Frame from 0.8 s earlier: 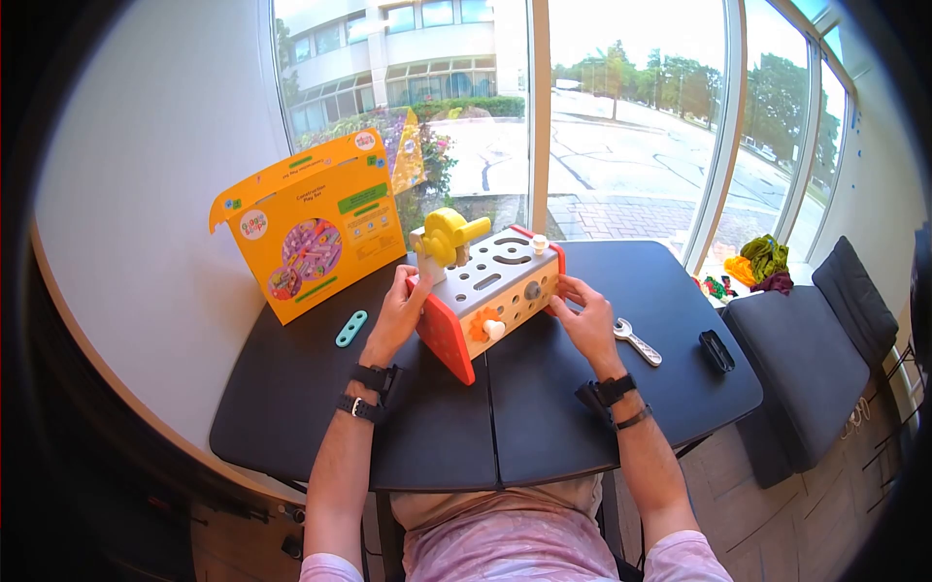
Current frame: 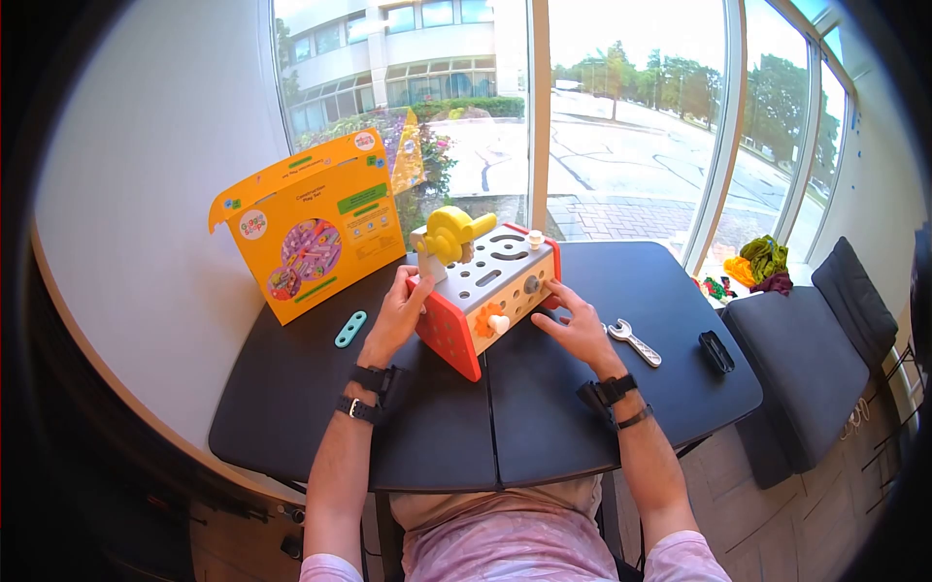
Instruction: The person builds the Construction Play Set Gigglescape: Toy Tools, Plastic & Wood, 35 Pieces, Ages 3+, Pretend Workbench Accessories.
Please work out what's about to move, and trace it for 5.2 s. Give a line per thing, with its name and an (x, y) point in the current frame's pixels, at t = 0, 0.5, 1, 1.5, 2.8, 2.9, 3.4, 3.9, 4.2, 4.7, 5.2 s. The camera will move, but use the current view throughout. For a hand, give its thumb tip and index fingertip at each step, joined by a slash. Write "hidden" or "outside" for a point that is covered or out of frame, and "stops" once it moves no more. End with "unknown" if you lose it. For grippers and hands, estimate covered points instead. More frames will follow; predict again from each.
teal three-hole strip: (351, 329) (351, 329) (357, 325) (436, 300) (460, 293) stops
white toy wrench: (635, 342) (635, 342) (635, 342) (635, 342) (635, 342) (635, 342) (635, 342) (635, 342) (635, 342) (635, 342) (605, 349)
left hand: (428, 278)/(428, 277) (349, 326)/(322, 313) (353, 339)/(338, 334) (424, 316)/(422, 294) (444, 307)/(444, 290) (443, 308)/(444, 290) (437, 306)/(438, 280) (420, 337)/(422, 318) (445, 365)/(443, 350) (436, 369)/(434, 355) (442, 370)/(439, 357)
right hand: (534, 318)/(548, 283) (536, 317)/(546, 285) (539, 308)/(545, 289) (508, 297)/(502, 287) (488, 299)/(489, 292) (488, 299)/(489, 292) (508, 287)/(512, 265) (583, 355)/(591, 329) (514, 391)/(510, 355) (548, 361)/(543, 334) (597, 351)/(601, 335)

